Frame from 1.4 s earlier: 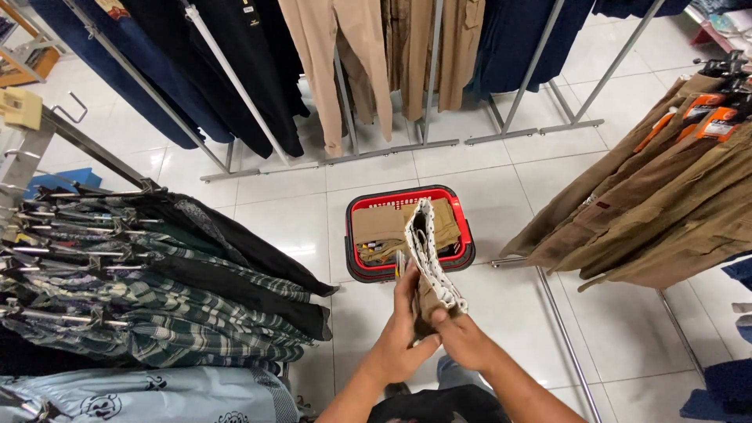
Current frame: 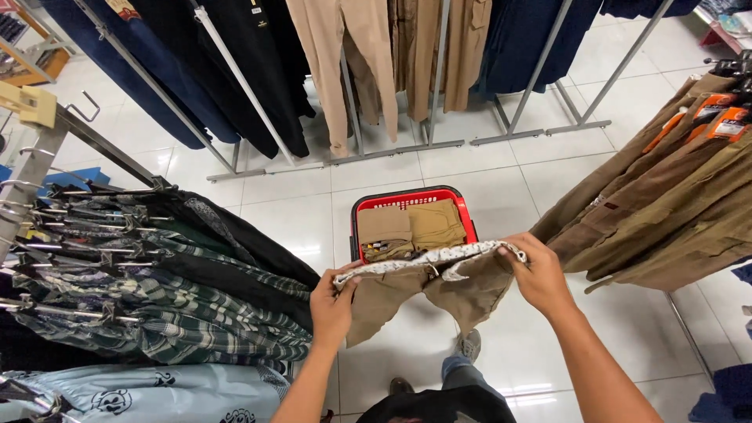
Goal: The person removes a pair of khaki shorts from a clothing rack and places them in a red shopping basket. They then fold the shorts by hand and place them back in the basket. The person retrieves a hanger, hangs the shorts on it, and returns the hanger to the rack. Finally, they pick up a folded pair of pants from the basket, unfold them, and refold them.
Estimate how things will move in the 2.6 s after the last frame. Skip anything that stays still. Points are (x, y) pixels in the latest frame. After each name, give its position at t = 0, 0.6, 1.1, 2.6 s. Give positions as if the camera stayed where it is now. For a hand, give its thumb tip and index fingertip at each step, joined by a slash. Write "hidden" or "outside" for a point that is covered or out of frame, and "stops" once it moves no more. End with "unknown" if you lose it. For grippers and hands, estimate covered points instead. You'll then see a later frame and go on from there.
khaki shorts with white patterned waistband lining: (430, 280) (433, 292) (429, 266) (416, 220)
left hand: (353, 276)/(352, 278) (356, 301)/(362, 291) (370, 274)/(368, 275) (426, 287)/(424, 289)
right hand: (502, 246)/(495, 246) (497, 275)/(491, 268) (475, 238)/(470, 237) (460, 268)/(462, 270)

